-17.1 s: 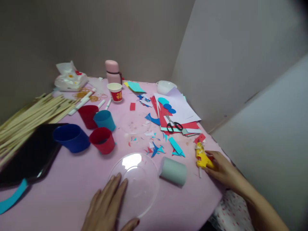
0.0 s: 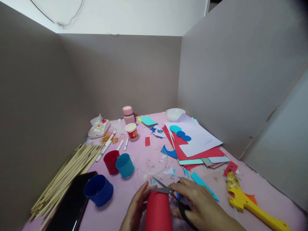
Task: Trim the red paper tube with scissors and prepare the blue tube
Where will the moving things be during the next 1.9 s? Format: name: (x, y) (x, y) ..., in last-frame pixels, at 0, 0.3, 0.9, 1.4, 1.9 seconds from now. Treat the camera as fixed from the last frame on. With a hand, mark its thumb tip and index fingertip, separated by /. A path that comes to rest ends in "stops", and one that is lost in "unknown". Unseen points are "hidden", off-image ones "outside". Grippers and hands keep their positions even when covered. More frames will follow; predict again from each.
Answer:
red paper tube: (158, 212) (157, 213) (151, 214) (145, 212) (149, 210)
black-handled scissors: (177, 200) (177, 200) (181, 190) (174, 201) (175, 199)
left hand: (134, 192)/(149, 184) (139, 197)/(147, 186) outside/(141, 182) (136, 228)/(137, 179) (142, 230)/(142, 182)
right hand: (174, 214)/(165, 193) (175, 216)/(167, 195) (173, 201)/(169, 181) (168, 214)/(162, 191) (168, 214)/(163, 193)

